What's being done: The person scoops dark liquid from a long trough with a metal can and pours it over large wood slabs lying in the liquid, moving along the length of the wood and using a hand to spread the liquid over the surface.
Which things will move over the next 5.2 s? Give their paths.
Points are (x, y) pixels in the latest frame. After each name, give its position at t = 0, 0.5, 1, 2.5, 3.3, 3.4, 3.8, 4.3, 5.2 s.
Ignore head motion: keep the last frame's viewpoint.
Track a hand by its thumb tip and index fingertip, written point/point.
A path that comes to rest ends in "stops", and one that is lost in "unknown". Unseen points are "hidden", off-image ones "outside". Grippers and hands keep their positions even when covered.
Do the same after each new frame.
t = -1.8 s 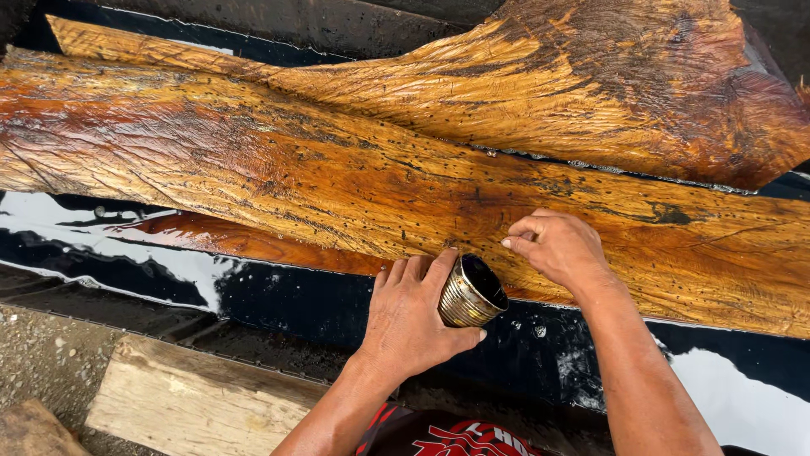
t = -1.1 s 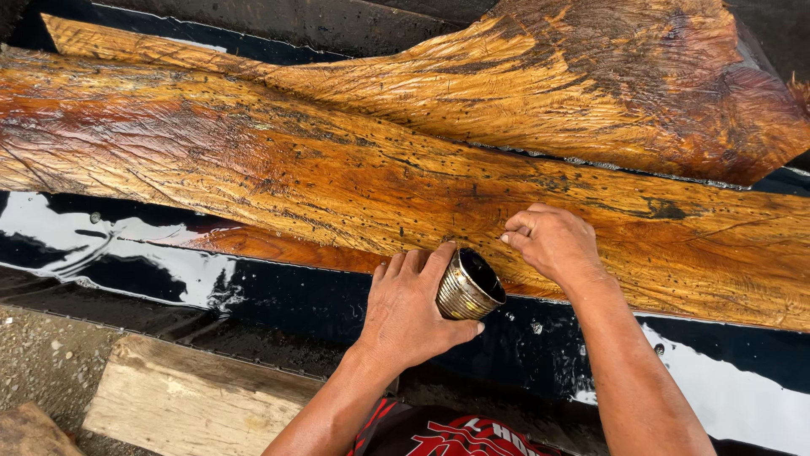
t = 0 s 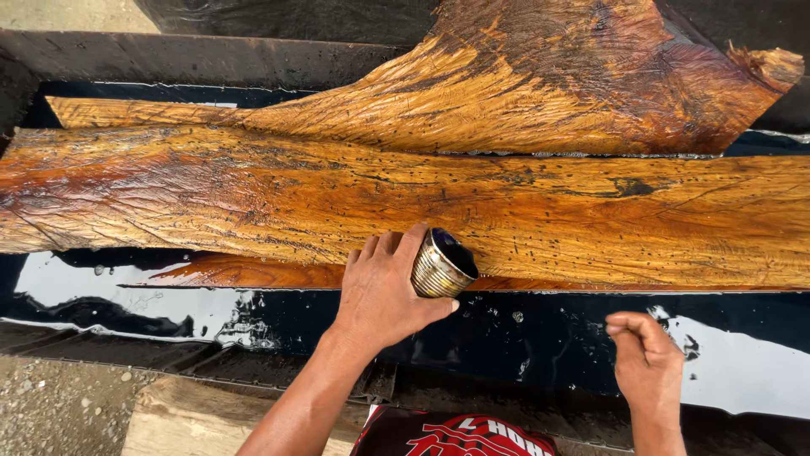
ribbed metal can: (443, 265) (436, 253) (379, 234) (346, 250) (344, 251) (343, 252) (344, 251) (345, 251) (415, 325)
left hand: (447, 310)/(421, 227) (434, 297)/(421, 209) (387, 277)/(357, 192) (357, 290)/(324, 207) (357, 293)/(316, 214) (355, 295)/(317, 214) (358, 294)/(319, 211) (358, 294)/(319, 209) (410, 358)/(411, 291)
right hand: (616, 322)/(611, 315) (596, 298)/(629, 276) (597, 307)/(625, 278) (602, 304)/(629, 278) (476, 218)/(485, 211) (483, 215)/(492, 213) (480, 220)/(491, 213) (486, 215)/(491, 208) (638, 362)/(640, 374)

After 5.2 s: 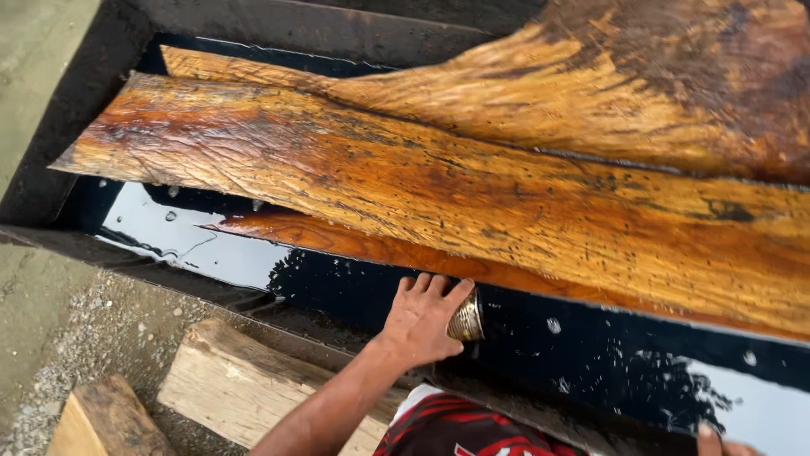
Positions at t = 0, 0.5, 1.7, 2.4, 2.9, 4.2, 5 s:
ribbed metal can: (464, 315) (524, 322) (527, 261) (515, 259) (588, 263) (526, 242) (404, 248)
left hand: (454, 347)/(466, 282) (513, 355)/(516, 286) (514, 305)/(523, 213) (503, 306)/(508, 214) (558, 301)/(604, 212) (508, 281)/(538, 192) (399, 290)/(395, 203)
right hand: (700, 404)/(699, 418) (708, 432)/(714, 452) (581, 264)/(589, 250) (605, 252)/(612, 247) (686, 342)/(729, 318) (672, 349)/(721, 315) (683, 340)/(731, 315)

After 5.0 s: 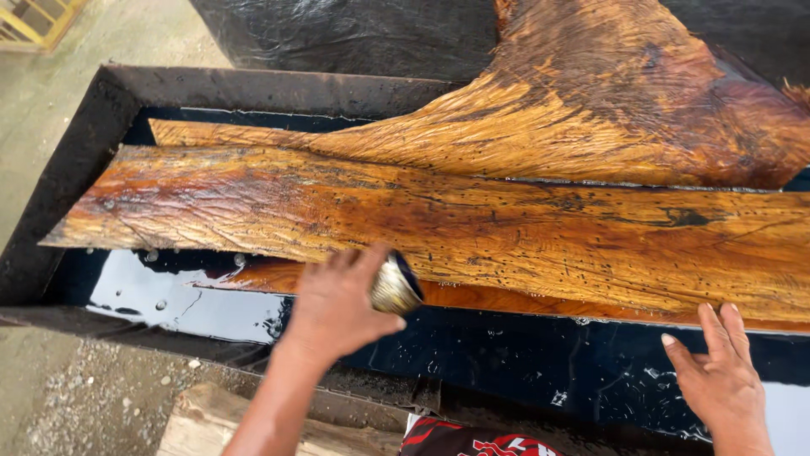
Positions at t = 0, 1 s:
ribbed metal can: (395, 285) (474, 333)
left hand: (394, 326)/(382, 243) (470, 370)/(464, 296)

